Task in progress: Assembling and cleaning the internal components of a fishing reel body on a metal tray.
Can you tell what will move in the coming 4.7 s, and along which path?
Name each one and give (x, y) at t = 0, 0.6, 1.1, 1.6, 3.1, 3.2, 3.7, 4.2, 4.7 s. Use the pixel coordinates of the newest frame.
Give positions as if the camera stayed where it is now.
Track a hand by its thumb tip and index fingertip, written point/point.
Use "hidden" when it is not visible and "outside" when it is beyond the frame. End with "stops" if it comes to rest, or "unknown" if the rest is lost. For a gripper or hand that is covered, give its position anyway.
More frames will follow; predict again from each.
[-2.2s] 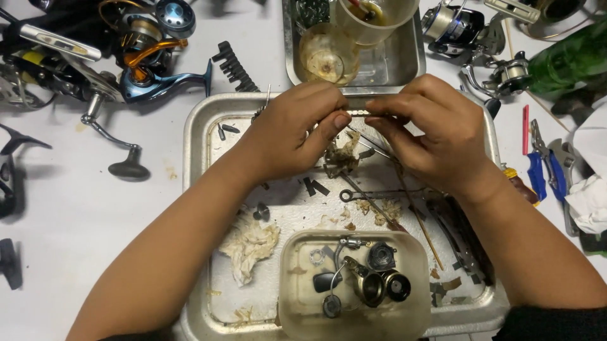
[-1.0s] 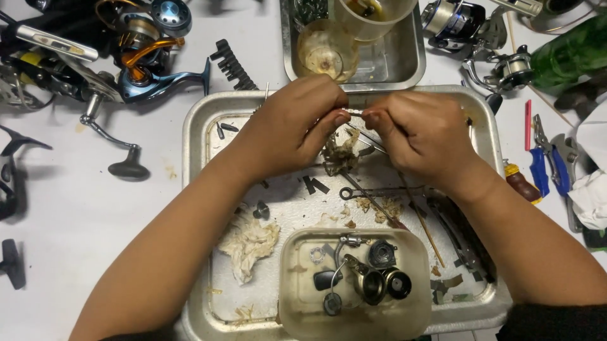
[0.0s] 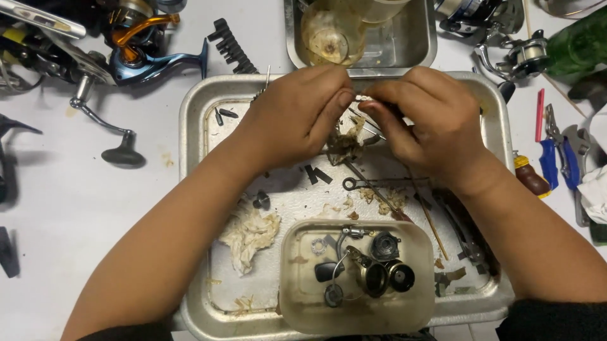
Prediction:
small grooved metal shaft: (362, 98) (366, 97) (383, 136) (403, 150) (393, 156) (397, 159) (388, 153) (379, 146) (379, 157)
left hand: (348, 94)/(341, 101) (355, 86)/(337, 109) (375, 115)/(349, 149) (399, 131)/(366, 161) (372, 120)/(348, 134) (392, 138)/(361, 182) (379, 147)/(353, 177) (368, 132)/(342, 143) (368, 165)/(340, 169)
right hand: (365, 101)/(371, 94) (373, 102)/(381, 86) (391, 150)/(406, 120) (411, 159)/(425, 145) (406, 152)/(403, 181) (398, 163)/(420, 152) (391, 159)/(406, 167) (387, 149)/(389, 171) (395, 159)/(389, 164)

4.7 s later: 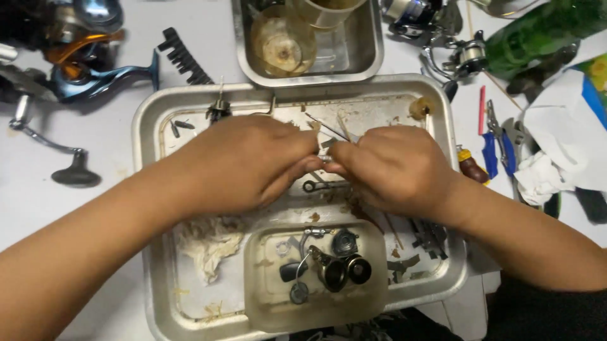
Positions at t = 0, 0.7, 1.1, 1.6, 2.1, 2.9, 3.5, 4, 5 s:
small grooved metal shaft: (325, 159) (316, 153) (320, 145) (314, 132) (315, 134) (322, 135) (327, 138) (319, 127) (323, 135)
left hand: (315, 167)/(291, 172) (309, 146)/(283, 176) (310, 134)/(280, 166) (311, 135)/(297, 132) (306, 136)/(309, 144) (310, 139)/(308, 139) (315, 142)/(314, 134) (310, 131)/(316, 127) (314, 135)/(318, 132)
right hand: (339, 160)/(335, 164) (331, 144)/(330, 146) (333, 140)/(332, 133) (328, 136)/(321, 149) (331, 132)/(320, 127) (336, 133)/(333, 150) (336, 128)/(336, 158) (328, 130)/(326, 125) (326, 132)/(326, 132)

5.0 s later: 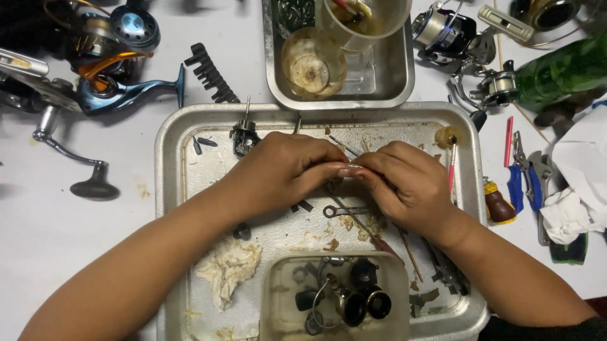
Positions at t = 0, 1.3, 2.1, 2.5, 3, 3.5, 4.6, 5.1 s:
small grooved metal shaft: (354, 168) (349, 155) (353, 164) (349, 167) (356, 167) (407, 114) (392, 199) (373, 207)
left hand: (345, 169)/(348, 165) (336, 161)/(343, 149) (343, 173)/(349, 161) (339, 179)/(344, 169) (333, 179)/(340, 169) (326, 154)/(331, 137) (331, 151)/(335, 139) (329, 139)/(337, 127)
right hand: (356, 165)/(355, 164) (360, 154)/(359, 153) (361, 156)/(357, 150) (360, 162)/(354, 156) (370, 159)/(359, 153) (410, 128)/(407, 122) (405, 213)/(399, 193) (383, 223)/(378, 201)

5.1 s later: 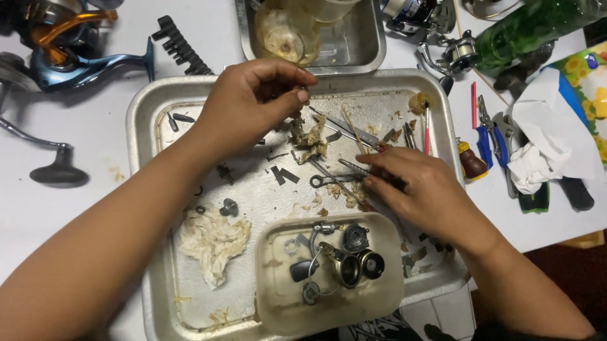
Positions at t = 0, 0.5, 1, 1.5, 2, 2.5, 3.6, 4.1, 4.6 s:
small grooved metal shaft: (356, 168) hidden hidden hidden (353, 132) hidden (366, 146) (349, 132) hidden
grease-stained brown tissue scrap: (308, 140) (299, 134) (326, 111) (317, 113) (317, 126) (320, 122) (305, 104) (316, 120) (329, 101)
left hand: (307, 97)/(313, 85) (296, 78)/(309, 68) (311, 111)/(282, 96) (317, 126)/(286, 100) (319, 124)/(292, 112) (311, 112)/(281, 105) (302, 94)/(271, 86) (312, 105)/(298, 77) (313, 101)/(317, 66)
right hand: (366, 182)/(359, 161) (319, 145)/(311, 131) (338, 121)/(334, 106) (331, 125)/(328, 116) (340, 132)/(327, 130) (344, 133)/(344, 127) (375, 155)/(369, 146) (323, 139)/(321, 82) (342, 101)/(344, 88)

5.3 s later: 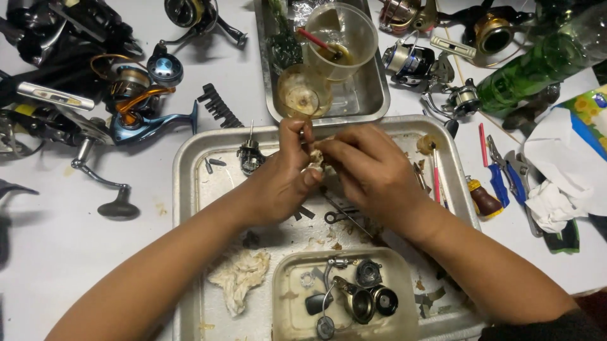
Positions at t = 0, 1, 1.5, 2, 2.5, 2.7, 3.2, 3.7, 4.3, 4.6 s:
grease-stained brown tissue scrap: (316, 161) (347, 126) (357, 130) (322, 143) (352, 144) (349, 134) (320, 165) (324, 153) (330, 133) (346, 124)
left hand: (319, 171)/(319, 135) (258, 97)/(283, 89) (310, 142)/(322, 143) (324, 165)/(334, 154) (327, 173)/(334, 165) (324, 182)/(329, 175) (294, 125)/(358, 156) (283, 119)/(358, 149) (298, 123)/(352, 138) (312, 133)/(343, 123)
right hand: (331, 154)/(326, 143) (358, 122)/(353, 114) (363, 126)/(357, 113) (329, 155)/(325, 151) (359, 142)/(358, 132) (360, 138)/(360, 124) (322, 171)/(321, 166) (316, 184)/(328, 155) (339, 145)/(339, 136) (354, 141)/(351, 133)

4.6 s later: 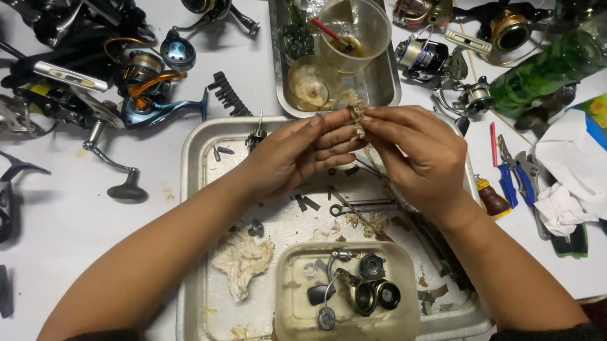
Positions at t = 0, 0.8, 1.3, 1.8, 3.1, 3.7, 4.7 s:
grease-stained brown tissue scrap: (357, 114) (347, 130) (373, 174) hidden (365, 174) stops
tiny metal ring bushing: (332, 171) (332, 171) (332, 171) (326, 171) (343, 124) (344, 126) (370, 114)
left hand: (322, 122)/(353, 114) (341, 145)/(347, 133) (319, 115)/(331, 106) (306, 102)/(314, 90) (331, 133)/(344, 123) (334, 137)/(345, 123) (322, 123)/(333, 106)
right hand: (364, 132)/(361, 123) (346, 141)/(352, 133) (376, 170)/(366, 162) (330, 179)/(333, 167) (346, 127)/(345, 119) (348, 127)/(348, 119) (375, 112)/(374, 109)

